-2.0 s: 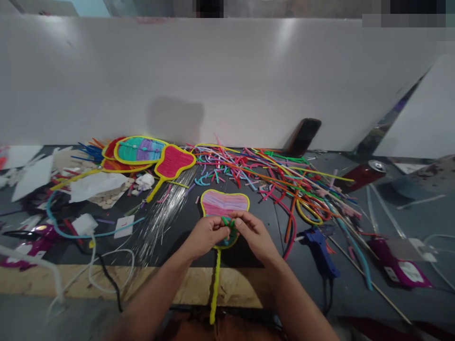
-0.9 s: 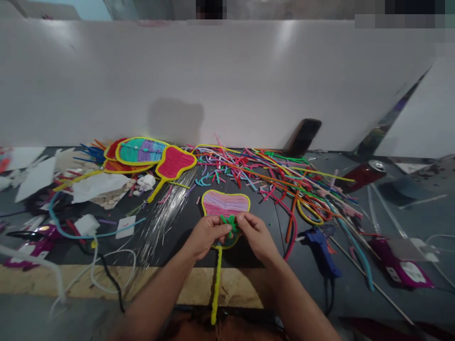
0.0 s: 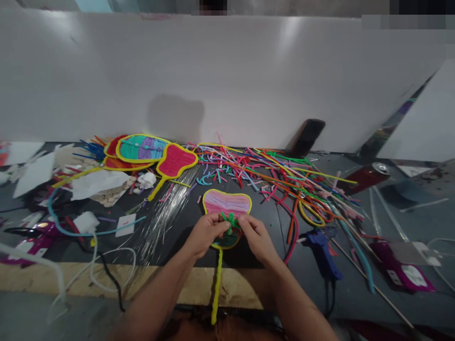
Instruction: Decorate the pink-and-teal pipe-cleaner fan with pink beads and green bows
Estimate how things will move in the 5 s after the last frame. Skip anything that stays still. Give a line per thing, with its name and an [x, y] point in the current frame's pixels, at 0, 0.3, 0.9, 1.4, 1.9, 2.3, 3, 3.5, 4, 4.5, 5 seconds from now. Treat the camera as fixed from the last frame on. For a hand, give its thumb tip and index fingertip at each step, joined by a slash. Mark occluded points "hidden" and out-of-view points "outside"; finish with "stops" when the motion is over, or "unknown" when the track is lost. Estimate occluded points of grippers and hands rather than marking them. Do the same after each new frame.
green pipe-cleaner bow: [230, 221] [229, 222] [231, 225] [230, 224] [228, 219] [227, 220] [227, 223] [230, 221] [222, 233] stops
left hand: [232, 224]/[230, 226] [234, 228]/[228, 231] [230, 218]/[228, 224] [236, 230]/[233, 225] [232, 223]/[232, 221] [231, 224]/[229, 224] [233, 224]/[230, 226] [232, 226]/[225, 211] [227, 238]/[221, 220] [224, 242]/[213, 222] [221, 240]/[207, 224]
right hand: [240, 217]/[237, 230] [235, 220]/[235, 226] [235, 219]/[237, 228] [238, 218]/[237, 225] [233, 223]/[235, 231] [236, 222]/[235, 232] [234, 219]/[235, 232] [239, 217]/[236, 229] [229, 232]/[231, 235] [225, 233]/[229, 238] [227, 236]/[228, 240]

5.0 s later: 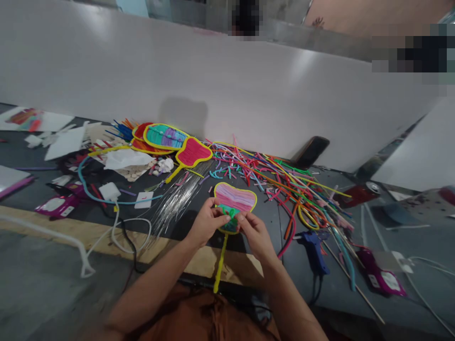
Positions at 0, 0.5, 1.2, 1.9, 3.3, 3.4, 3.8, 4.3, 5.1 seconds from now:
left hand: [233, 218]/[220, 206] [237, 218]/[231, 208] [239, 212]/[236, 214] [242, 215]/[238, 215] [242, 216]/[239, 217] [242, 218]/[239, 218] [245, 218]/[241, 218] [245, 221]/[240, 220] [209, 224]/[218, 223]
right hand: [237, 216]/[236, 221] [239, 216]/[241, 223] [242, 220]/[240, 216] [245, 217]/[242, 217] [244, 217]/[240, 220] [243, 217]/[241, 221] [245, 217]/[242, 222] [247, 216]/[242, 218] [238, 215]/[236, 219]

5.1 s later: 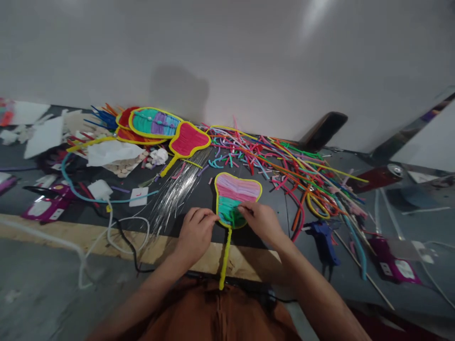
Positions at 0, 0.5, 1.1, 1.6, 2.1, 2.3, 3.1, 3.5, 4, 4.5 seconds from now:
green pipe-cleaner bow: [238, 213] [233, 215] [226, 217] [230, 220] [230, 220] [229, 218] [230, 220] [230, 221] [246, 221] [246, 222]
left hand: [211, 221]/[220, 219] [226, 217]/[233, 209] [225, 211]/[226, 209] [228, 221]/[229, 217] [228, 220]/[230, 214] [229, 220]/[229, 215] [228, 218]/[230, 218] [230, 226]/[229, 219] [247, 223]/[242, 217] [251, 228]/[246, 220]
right hand: [242, 209]/[239, 212] [270, 229]/[263, 227] [293, 242]/[284, 238] [312, 248]/[302, 246] [332, 252]/[324, 247] [345, 257]/[338, 250] [338, 259]/[333, 250] [336, 258]/[331, 249] [279, 243]/[274, 232] [258, 231]/[255, 234]

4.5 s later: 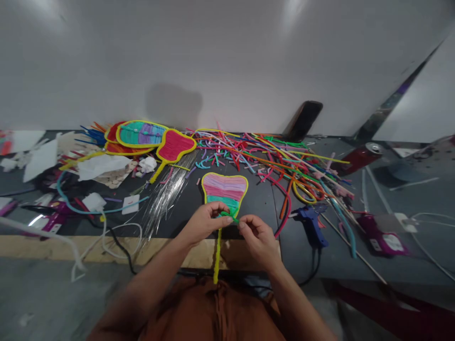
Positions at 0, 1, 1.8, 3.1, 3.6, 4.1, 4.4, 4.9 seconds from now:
green pipe-cleaner bow: [229, 216] [222, 210] [230, 218] [234, 220] [233, 222] [232, 223] [232, 227] [220, 209]
left hand: [233, 221]/[230, 214] [227, 211]/[226, 212] [230, 215]/[229, 218] [233, 222]/[235, 223] [231, 222]/[232, 223] [231, 226]/[232, 226] [229, 229]/[230, 232] [227, 212]/[226, 211]
right hand: [241, 223]/[239, 226] [244, 221]/[240, 220] [240, 221]/[235, 220] [245, 215]/[244, 222] [244, 217]/[242, 221] [242, 221]/[241, 227] [237, 227]/[240, 234] [241, 217]/[238, 214]

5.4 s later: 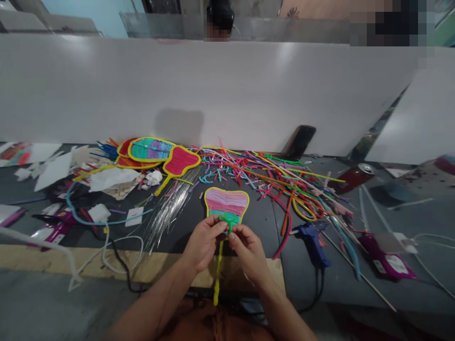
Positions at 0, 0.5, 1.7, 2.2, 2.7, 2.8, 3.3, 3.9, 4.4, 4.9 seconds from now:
green pipe-cleaner bow: [228, 227] [230, 235] [222, 241] [225, 237] [226, 238] [229, 236] [228, 240] [228, 239] [232, 237] [234, 238]
left hand: [228, 224]/[227, 224] [231, 230]/[228, 227] [224, 237]/[223, 239] [226, 237]/[226, 237] [227, 238]/[228, 239] [227, 239]/[228, 241] [229, 244]/[233, 247] [231, 244]/[234, 241] [234, 242]/[236, 243] [234, 244]/[237, 239]
right hand: [230, 234]/[229, 235] [243, 231]/[240, 241] [237, 238]/[235, 239] [237, 237]/[232, 237] [237, 239]/[233, 241] [241, 236]/[235, 236] [236, 240]/[231, 239] [240, 238]/[235, 241] [242, 238]/[237, 235] [243, 236]/[239, 238]

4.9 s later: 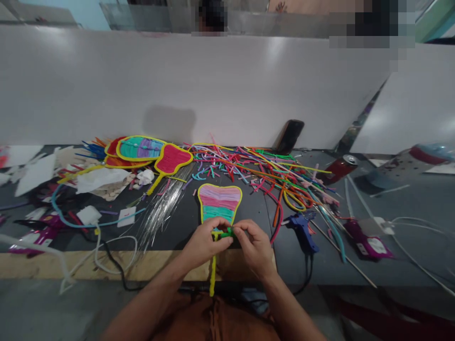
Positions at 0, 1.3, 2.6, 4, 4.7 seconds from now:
green pipe-cleaner bow: [227, 232] [233, 229] [226, 229] [216, 226] [216, 223]
left hand: [228, 238]/[230, 232] [230, 228]/[229, 236] [225, 232]/[227, 234] [199, 220]/[204, 218] [210, 229]/[217, 228]
right hand: [236, 229]/[232, 232] [236, 231]/[233, 235] [233, 230]/[231, 227] [227, 226]/[222, 229] [302, 231]/[299, 227]

